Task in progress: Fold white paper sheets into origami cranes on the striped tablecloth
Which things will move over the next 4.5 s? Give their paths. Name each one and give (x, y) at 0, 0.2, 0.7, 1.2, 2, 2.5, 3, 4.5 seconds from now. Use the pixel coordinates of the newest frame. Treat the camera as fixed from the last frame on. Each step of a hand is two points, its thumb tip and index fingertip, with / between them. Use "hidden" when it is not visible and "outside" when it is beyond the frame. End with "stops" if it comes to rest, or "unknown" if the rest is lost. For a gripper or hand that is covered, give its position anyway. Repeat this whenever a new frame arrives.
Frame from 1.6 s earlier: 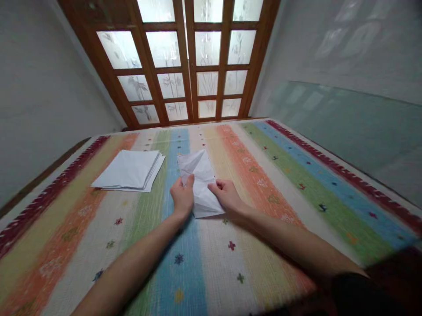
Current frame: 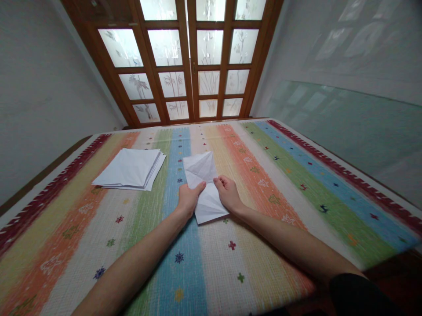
white folded paper sheet: (206, 184) (205, 185) (212, 193) (214, 190) (215, 186) (205, 190) (205, 193) (208, 187)
left hand: (206, 182)/(202, 183) (198, 175)/(199, 182) (206, 182)/(205, 187) (207, 184)/(201, 194) (197, 189)/(190, 195) (175, 200)/(180, 201) (193, 207)/(191, 195) (204, 188)/(192, 171)
right hand: (215, 178)/(217, 187) (214, 177)/(218, 186) (217, 166)/(217, 173) (229, 160)/(235, 154) (229, 180)/(232, 185) unknown

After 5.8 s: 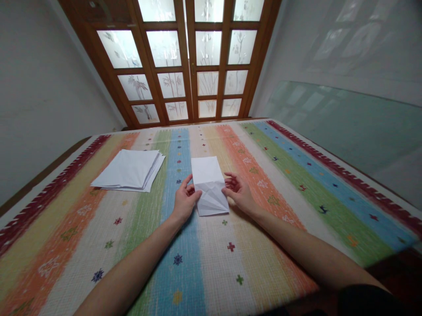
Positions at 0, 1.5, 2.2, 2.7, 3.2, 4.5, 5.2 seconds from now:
white folded paper sheet: (209, 185) (203, 181) (202, 181) (206, 184) (202, 183) stops
left hand: (203, 191)/(194, 174) (203, 187)/(200, 190) (209, 196)/(208, 197) (207, 193)/(209, 179) (207, 199)/(204, 203) (206, 191)/(203, 192) (207, 190)/(204, 196)
right hand: (222, 189)/(223, 175) (221, 191)/(221, 187) (232, 186)/(231, 188) (224, 194)/(220, 183) (224, 193)/(222, 195) (223, 187)/(222, 189) (221, 186)/(223, 190)

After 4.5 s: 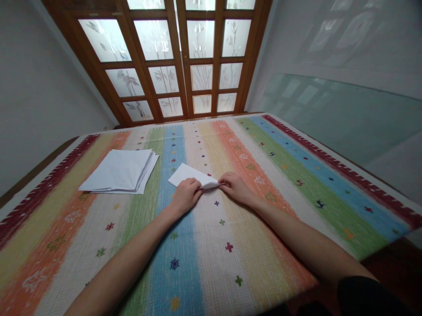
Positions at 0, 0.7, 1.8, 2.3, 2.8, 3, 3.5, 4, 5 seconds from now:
white folded paper sheet: (195, 177) (196, 179) (196, 177) (199, 179) (197, 178) (197, 178) (190, 157) (205, 191) (209, 187)
left hand: (202, 190)/(200, 191) (203, 189)/(200, 195) (200, 180)/(196, 178) (199, 186)/(207, 179) (194, 191)/(201, 186) (196, 192)/(197, 192) (192, 168)/(189, 165) (191, 187)/(188, 173) (206, 202)/(208, 194)
right hand: (219, 185)/(219, 187) (218, 184)/(220, 188) (218, 181)/(222, 183) (222, 181)/(225, 176) (225, 181)/(226, 174) (226, 180)/(227, 174) (220, 187)/(225, 166) (221, 198)/(212, 197) (220, 186)/(226, 187)

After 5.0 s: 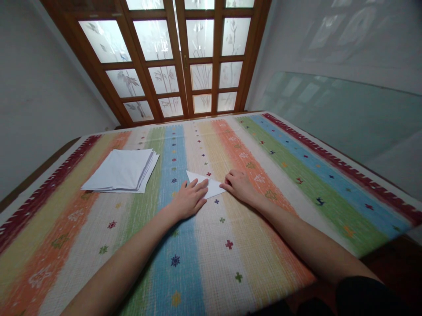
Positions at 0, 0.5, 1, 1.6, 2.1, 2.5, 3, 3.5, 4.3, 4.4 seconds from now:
white folded paper sheet: (209, 186) (210, 183) (206, 166) (205, 174) (206, 176) (207, 175) (214, 176) (214, 180) (213, 192) (213, 192)
left hand: (206, 200)/(208, 192) (210, 198)/(212, 193) (198, 172)/(199, 166) (211, 188)/(197, 163) (215, 194)/(199, 160) (214, 191)/(198, 161) (218, 194)/(204, 163) (217, 192)/(210, 167) (209, 199)/(210, 192) (210, 197)/(209, 190)
right hand: (221, 185)/(226, 186) (231, 185)/(238, 183) (228, 176)/(227, 163) (208, 175)/(210, 170) (204, 184)/(205, 170) (209, 182)/(212, 163) (208, 178)/(220, 159) (212, 176)/(213, 165) (223, 200)/(216, 193) (221, 198)/(217, 194)

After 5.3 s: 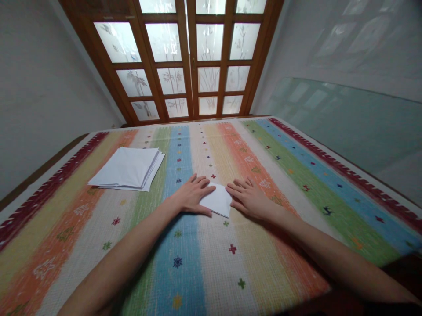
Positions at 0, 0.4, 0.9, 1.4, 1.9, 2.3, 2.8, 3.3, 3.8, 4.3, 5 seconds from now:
white folded paper sheet: (218, 199) (215, 189) (205, 184) (206, 185) (206, 185) (207, 185) (207, 184) (207, 183) (207, 184) (209, 188) (207, 189)
left hand: (212, 218)/(215, 190) (209, 198)/(204, 199) (205, 206)/(200, 200) (200, 200)/(200, 195) (198, 193)/(199, 195) (199, 184)/(199, 186) (199, 183)/(198, 184) (206, 194)/(206, 194) (203, 194)/(206, 196) (203, 193)/(207, 188) (204, 196)/(206, 188)
right hand: (230, 204)/(224, 192) (224, 209)/(220, 196) (217, 193)/(216, 197) (217, 194)/(218, 195) (215, 197)/(218, 196) (214, 192)/(218, 195) (214, 189)/(218, 191) (217, 185)/(216, 178) (209, 174)/(208, 171) (223, 187)/(215, 190) (208, 184)/(211, 186)

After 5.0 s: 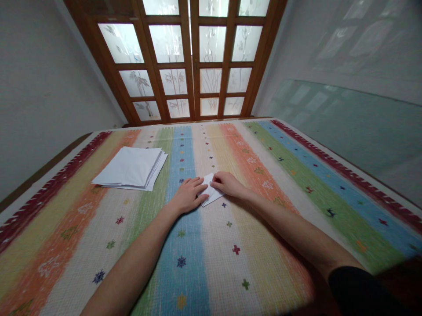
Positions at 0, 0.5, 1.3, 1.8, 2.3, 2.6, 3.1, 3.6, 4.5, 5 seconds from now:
left hand: (207, 196)/(209, 188) (207, 200)/(210, 188) (204, 194)/(209, 188) (204, 195)/(208, 188) (209, 200)/(209, 183) (211, 201)/(214, 190) (201, 191)/(205, 176) (201, 193)/(203, 194) (210, 198)/(204, 195) (211, 200)/(204, 198)
right hand: (211, 184)/(214, 186) (215, 182)/(217, 182) (214, 192)/(213, 191) (210, 196)/(213, 188) (216, 189)/(215, 177) (218, 189)/(214, 176) (220, 191)/(211, 182) (229, 179)/(221, 180) (219, 192)/(217, 195) (217, 198)/(216, 194)

